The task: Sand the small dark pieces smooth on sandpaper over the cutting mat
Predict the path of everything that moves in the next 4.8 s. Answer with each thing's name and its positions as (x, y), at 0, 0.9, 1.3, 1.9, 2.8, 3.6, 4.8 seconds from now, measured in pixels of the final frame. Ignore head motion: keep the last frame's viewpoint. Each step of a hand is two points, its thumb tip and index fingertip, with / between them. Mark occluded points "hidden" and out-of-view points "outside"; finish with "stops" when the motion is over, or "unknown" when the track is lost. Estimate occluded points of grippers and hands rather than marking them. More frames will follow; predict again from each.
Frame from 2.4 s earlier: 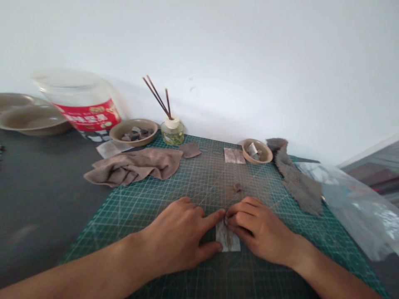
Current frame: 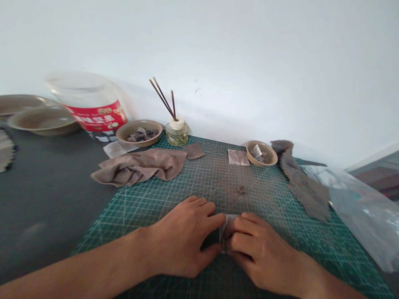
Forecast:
small dark workpiece: (226, 244) (228, 240) (229, 219) (229, 223) (227, 238) (231, 220) (229, 218)
right hand: (233, 241)/(236, 249) (235, 237)/(236, 245) (234, 227)/(237, 234) (236, 230)/(237, 236) (236, 241)/(239, 246) (236, 232)/(237, 237) (234, 228)/(233, 231)

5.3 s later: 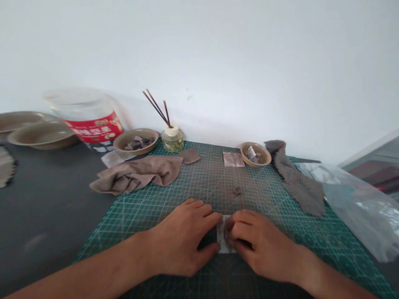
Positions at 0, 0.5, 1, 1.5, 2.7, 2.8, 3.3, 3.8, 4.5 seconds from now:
small dark workpiece: (228, 233) (225, 221) (226, 240) (230, 219) (227, 223) (233, 220) (232, 236) (226, 221) (223, 222)
left hand: (213, 247)/(217, 231) (215, 251)/(218, 232) (214, 248)/(220, 230) (218, 247)/(223, 224) (217, 242)/(221, 225) (218, 243)/(219, 226) (219, 244)/(219, 228) stops
right hand: (231, 239)/(231, 244) (232, 229)/(232, 235) (232, 242)/(233, 246) (233, 227)/(234, 232) (233, 229)/(232, 234) (237, 227)/(237, 234) (236, 238)/(236, 244) (235, 228)/(234, 233) (230, 230)/(232, 234)

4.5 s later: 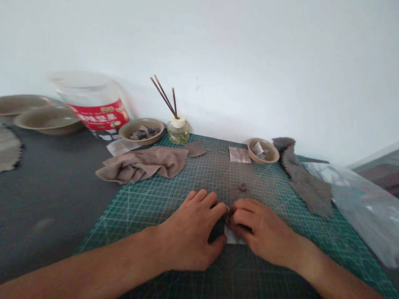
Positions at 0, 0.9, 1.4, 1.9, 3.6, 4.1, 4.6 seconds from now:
small dark workpiece: (229, 218) (239, 224) (234, 237) (233, 213) hidden (229, 220) (232, 234)
right hand: (235, 226)/(237, 231) (242, 227)/(243, 237) (240, 240)/(241, 249) (239, 225)/(238, 231) unknown

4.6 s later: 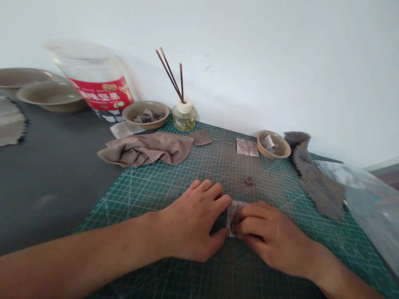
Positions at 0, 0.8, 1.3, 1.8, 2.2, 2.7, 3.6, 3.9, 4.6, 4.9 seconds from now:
small dark workpiece: (234, 226) (234, 209) (244, 215) (234, 221) (236, 208) (244, 217) (233, 213) (237, 222) (245, 230) (241, 207)
right hand: (244, 229)/(242, 238) (245, 218)/(237, 220) (246, 221)/(241, 227) (244, 224)/(239, 229) (245, 218)/(240, 223) (247, 220)/(244, 228) (243, 220)/(240, 224) (245, 225)/(241, 230) (249, 233)/(248, 240) (246, 217)/(244, 221)

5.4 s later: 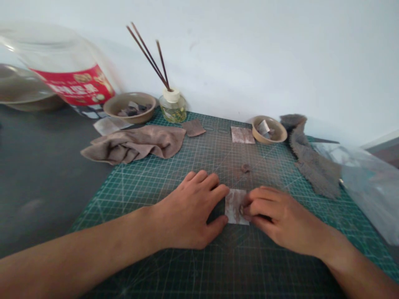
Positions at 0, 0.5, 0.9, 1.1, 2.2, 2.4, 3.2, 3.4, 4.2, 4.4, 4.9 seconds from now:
small dark workpiece: (243, 210) (232, 207) (231, 202) (241, 214) (235, 209) (241, 211) (242, 203) (242, 203) hidden hidden hidden
small whitish sandpaper square: (237, 207) (237, 207) (237, 207) (237, 207) (237, 207) (237, 207) (237, 207) (237, 207) (245, 212) (242, 215) (238, 292)
left hand: (223, 218)/(224, 201) (223, 218)/(224, 201) (224, 218)/(223, 202) (224, 217)/(224, 201) (223, 217)/(225, 200) (228, 212)/(229, 194) (226, 187)/(223, 175) (226, 197)/(223, 182) (238, 226)/(238, 203) (241, 234)/(241, 210) (233, 295)/(236, 262)
right hand: (245, 211)/(244, 219) (242, 210)/(241, 218) (241, 206)/(239, 213) (244, 211)/(244, 221) (244, 221)/(244, 227) (247, 220)/(244, 214) (257, 198)/(256, 184) (310, 230)/(304, 201) outside (281, 267)/(278, 240) outside/(233, 291)

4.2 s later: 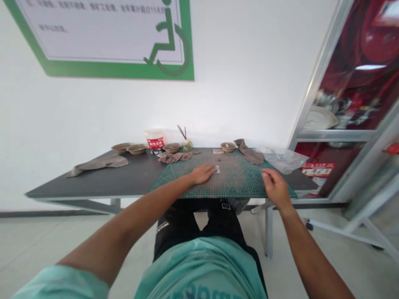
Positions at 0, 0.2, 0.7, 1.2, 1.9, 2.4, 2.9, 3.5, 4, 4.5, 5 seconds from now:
small dark workpiece: hidden hidden hidden (212, 182) (215, 177) (214, 180) (213, 181) (215, 176) (216, 180) (212, 178) (218, 173)
small whitish sandpaper square: (216, 169) (215, 170) (211, 180) stops
left hand: (214, 174)/(214, 168) (216, 178)/(216, 172) (213, 191)/(213, 182) (208, 180)/(208, 175) stops
right hand: (266, 176)/(264, 173) (223, 171)/(223, 167) (212, 184)/(210, 183) (208, 182)/(207, 178) (212, 178)/(211, 175) (211, 179)/(212, 176) (210, 179)/(210, 176) (212, 177)/(213, 174) (212, 179)/(213, 176) (210, 179)/(212, 180) (217, 169)/(216, 170)

